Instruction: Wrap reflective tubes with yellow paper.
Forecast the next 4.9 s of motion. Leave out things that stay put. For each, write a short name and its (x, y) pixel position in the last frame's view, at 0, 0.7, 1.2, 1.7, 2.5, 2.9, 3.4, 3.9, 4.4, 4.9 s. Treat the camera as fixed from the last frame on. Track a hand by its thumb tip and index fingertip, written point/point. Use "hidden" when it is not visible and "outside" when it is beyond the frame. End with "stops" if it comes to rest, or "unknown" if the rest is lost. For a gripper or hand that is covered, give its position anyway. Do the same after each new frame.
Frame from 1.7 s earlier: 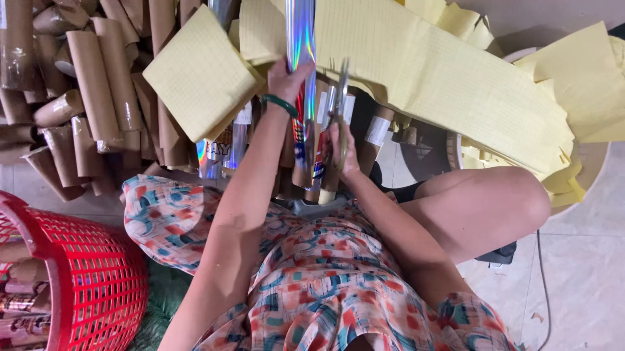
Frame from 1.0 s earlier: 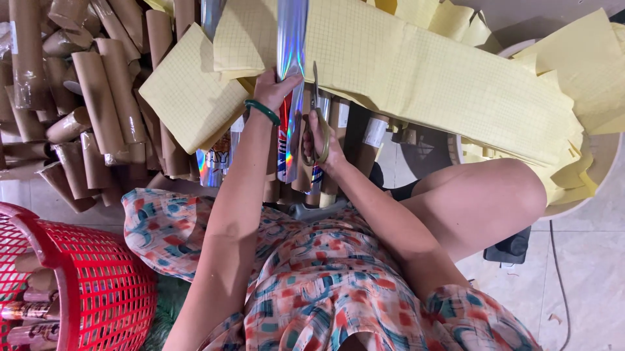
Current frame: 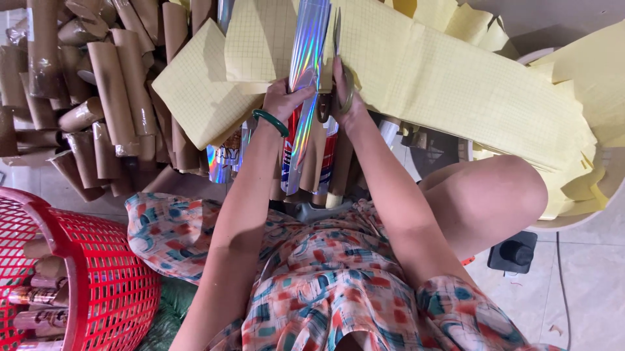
holographic silver and red roll: (305, 83) (297, 85) (263, 85) (266, 83) (274, 80) (283, 78) (307, 86) (317, 94) (303, 95) (289, 92)
metal scissors: (338, 66) (345, 28) (303, 86) (296, 123) stops
long stack of yellow grid paper: (454, 83) (454, 83) (454, 83) (454, 83) (501, 71) (515, 72) (477, 56) stops
yellow grid paper sheet: (262, 41) (258, 38) (237, 57) stops
left hand: (312, 89)/(309, 80) (302, 96)/(301, 86) (274, 82)/(254, 80) (277, 88)/(264, 79) (284, 86)/(273, 78) (293, 83)/(282, 74) (325, 98)/(298, 71) (326, 108)/(329, 98) (317, 105)/(318, 95) (300, 84)/(300, 77)
right hand: (339, 54)/(321, 68) (350, 20)/(321, 31) (303, 94)/(318, 84) (312, 87)/(354, 53) (442, 23)/(478, 19) outside (330, 44)/(343, 13) (316, 64)/(314, 28) (295, 59)/(296, 34) (297, 49)/(293, 36)

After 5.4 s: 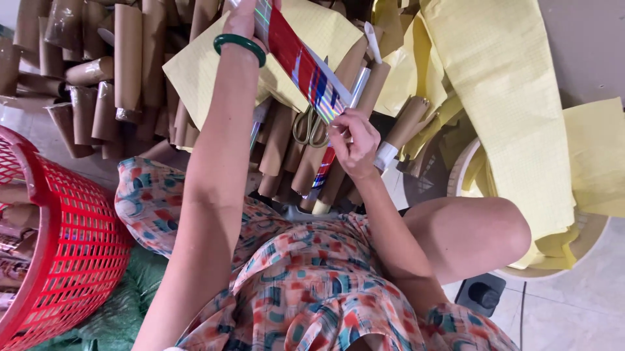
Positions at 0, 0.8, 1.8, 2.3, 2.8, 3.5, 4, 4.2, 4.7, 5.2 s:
holographic silver and red roll: (273, 29) (281, 9) (288, 75) (287, 70) (286, 63) (299, 65) (293, 57) (292, 54) (325, 61) (294, 30)
metal scissors: (311, 119) (311, 119) (338, 108) hidden hidden hidden hidden hidden hidden hidden
yellow grid paper sheet: (312, 44) (312, 44) (312, 44) (312, 44) (312, 44) (312, 44) (313, 38) (318, 36) (366, 122) (323, 135)
left hand: outside outside (306, 86)/(297, 88) (307, 75)/(301, 75) (305, 67)/(299, 61) (318, 69)/(312, 65) (311, 60)/(308, 58) (307, 47)/(303, 42) (340, 58)/(339, 53) (336, 37)/outside
right hand: (330, 128)/(339, 123) (359, 107)/(350, 98) (353, 112)/(370, 86) (351, 109)/(363, 90) (365, 102)/(367, 105) (347, 99)/(366, 82) (342, 71)/(348, 54) (357, 56)/(357, 54) (350, 133)/(354, 134) (275, 153)/(268, 144)

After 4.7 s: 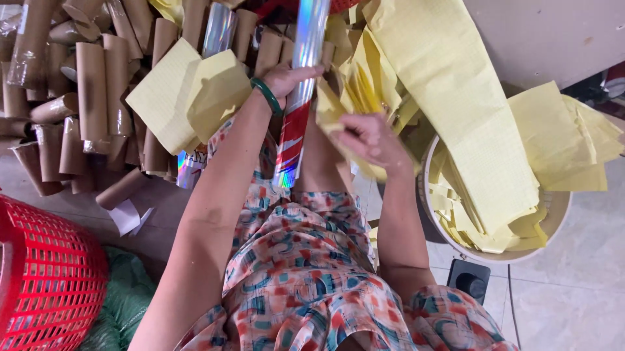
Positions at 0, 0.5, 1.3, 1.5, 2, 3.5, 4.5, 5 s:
holographic silver and red roll: (305, 73) (274, 45) (293, 104) (284, 90) (192, 71) (250, 139) (248, 139) (257, 135)
yellow grid paper sheet: (352, 122) (315, 136) (310, 141) (299, 133) (259, 118) (265, 111) (281, 110) (280, 102)
left hand: (318, 69)/(317, 65) (314, 49)/(287, 9) (291, 128)/(275, 103) (282, 119)/(265, 94) (216, 96)/(191, 63) (255, 144)/(253, 124) (270, 151)/(248, 125) (282, 147)/(261, 121)
right hand: (335, 137)/(338, 137) (266, 162)/(258, 153) (327, 140)/(322, 122) (336, 145)/(345, 123) (294, 160)/(297, 117) (416, 95)/(438, 71) (357, 88)/(362, 91) (381, 69)/(382, 76)

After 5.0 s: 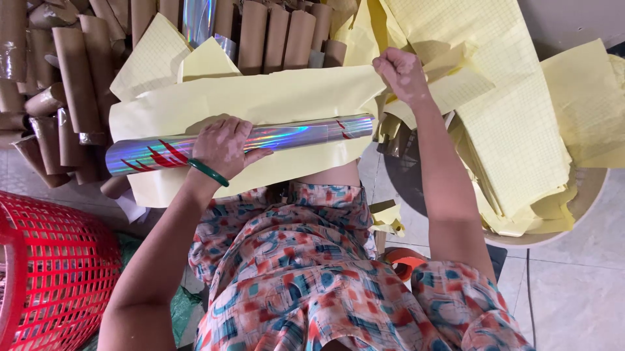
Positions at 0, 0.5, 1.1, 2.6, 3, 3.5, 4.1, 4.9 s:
holographic silver and red roll: (242, 142) (247, 137) (247, 130) (268, 131) (273, 150) (269, 157) (279, 156) (276, 163)
yellow grid paper sheet: (264, 107) (267, 107) (267, 102) (267, 108) (266, 118) (271, 125) (268, 126) (264, 128)
left hand: (269, 154)/(246, 127) (268, 146)/(245, 123) (267, 140)/(241, 121) (290, 141)/(262, 119) (301, 187)/(282, 132) (294, 169)/(295, 128) (276, 172)/(286, 136) (222, 185)/(222, 157)
right hand: (376, 62)/(378, 69) (382, 69)/(378, 73) (382, 143)/(378, 131) (380, 134)/(374, 133) (395, 136)/(393, 137) (360, 148)/(362, 144) (330, 166)/(333, 157) (336, 162)/(340, 158)

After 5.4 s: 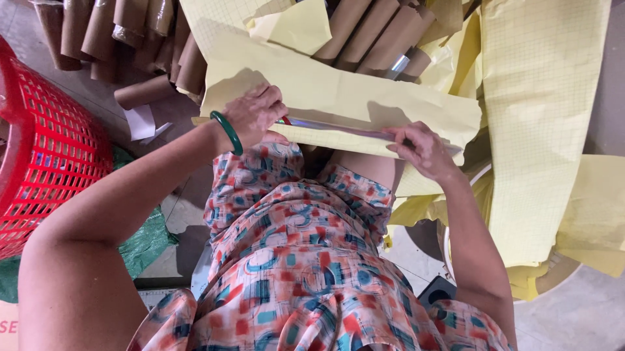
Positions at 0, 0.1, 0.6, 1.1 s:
left hand: (283, 145)/(283, 107) (286, 136)/(280, 106) (293, 123)/(300, 101) (287, 131)/(287, 103)
right hand: (390, 148)/(401, 146) (392, 139)/(401, 137) (388, 121)/(398, 118) (379, 153)/(404, 128)

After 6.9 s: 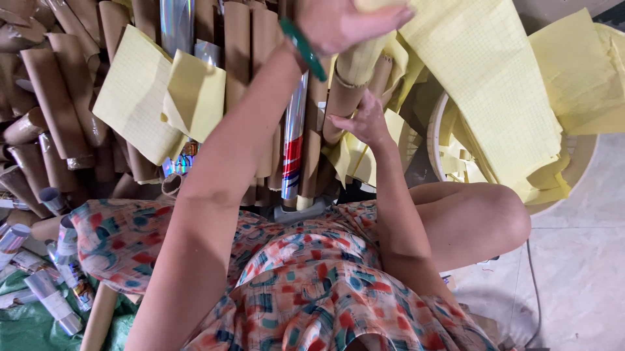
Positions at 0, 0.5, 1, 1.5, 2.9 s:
yellow grid paper sheet: (363, 47) (347, 67) (352, 90) (341, 106) hidden
brown cardboard tube: (342, 105) (337, 119) (332, 127) (321, 128) (335, 99)
left hand: (392, 41)/(372, 13) (369, 62)/(366, 13) (341, 87)/(346, 77) (335, 98)/(342, 77) (346, 127)/(322, 86)
right hand: (327, 119)/(341, 92) (326, 122)/(345, 73) (360, 97)/(357, 77) (353, 111)/(347, 90) (362, 6)/outside

